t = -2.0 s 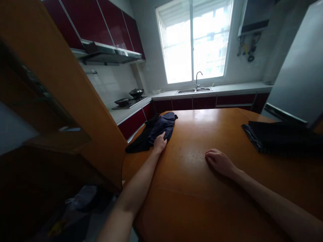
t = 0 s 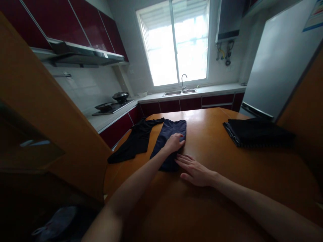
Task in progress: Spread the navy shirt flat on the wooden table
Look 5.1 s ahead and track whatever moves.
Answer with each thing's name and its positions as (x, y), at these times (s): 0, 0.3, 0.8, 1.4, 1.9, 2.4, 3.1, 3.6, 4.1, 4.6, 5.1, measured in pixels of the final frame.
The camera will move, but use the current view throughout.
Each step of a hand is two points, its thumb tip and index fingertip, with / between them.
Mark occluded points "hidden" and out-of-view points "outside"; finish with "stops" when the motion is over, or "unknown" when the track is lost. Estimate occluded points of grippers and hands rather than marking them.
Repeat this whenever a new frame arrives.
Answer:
navy button-up shirt: (169, 138) (170, 136) (169, 142) (155, 147) (160, 146) (193, 136) (190, 134) (189, 134) (190, 142) (192, 143) (194, 154)
left hand: (183, 142)/(183, 138) (188, 137)/(189, 131) (158, 123)/(161, 120) (133, 144)/(133, 136) (144, 144)/(149, 137) (160, 129)/(161, 125) (165, 132)/(165, 129) (165, 142)/(165, 136) (152, 157)/(147, 143) (169, 151)/(173, 146) (166, 180)/(169, 175)
right hand: (181, 177)/(174, 161) (181, 178)/(175, 161) (175, 185)/(169, 163) (175, 173)/(170, 163) (180, 154)/(179, 156) (216, 118)/(215, 119) (209, 138)/(209, 134) (216, 123)/(212, 123) (245, 172)/(240, 172) (219, 176)/(210, 168) (225, 171)/(223, 171)

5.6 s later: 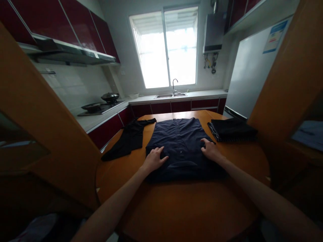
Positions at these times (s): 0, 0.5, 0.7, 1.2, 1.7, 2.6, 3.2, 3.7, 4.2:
navy button-up shirt: (180, 145) (181, 146) (182, 147) (182, 148) (181, 149) (182, 148) (182, 155) (181, 159) (181, 160)
left hand: (166, 158)/(165, 148) (144, 150)/(142, 141) (133, 154)/(130, 146) (165, 192)/(170, 184) (136, 153)/(134, 153) (145, 186)/(153, 176) (142, 182)/(145, 180) (152, 130)/(151, 129) (158, 127)/(155, 126)
right hand: (204, 148)/(201, 141) (246, 154)/(246, 149) (225, 154)/(223, 153) (207, 187)/(197, 177) (233, 149)/(236, 148) (219, 176)/(214, 171) (216, 179)/(217, 182) (201, 124)/(201, 125) (197, 123)/(198, 121)

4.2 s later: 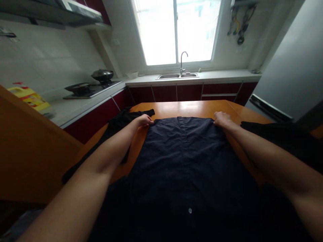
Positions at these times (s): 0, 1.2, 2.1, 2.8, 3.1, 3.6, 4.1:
navy button-up shirt: (186, 175) (186, 170) (187, 169) (188, 168) (188, 169) (188, 170) (187, 167)
left hand: (156, 124)/(152, 123) (154, 118)/(152, 117) (183, 124)/(179, 118) (182, 123)/(179, 118) (181, 123)/(179, 118) (180, 123)/(180, 120) (181, 124)/(181, 120)
right hand: (215, 123)/(216, 119) (214, 118)/(215, 118) (211, 114)/(215, 111) (203, 114)/(204, 114) (186, 115)/(187, 113) (185, 113)/(186, 110) (200, 118)/(203, 114)

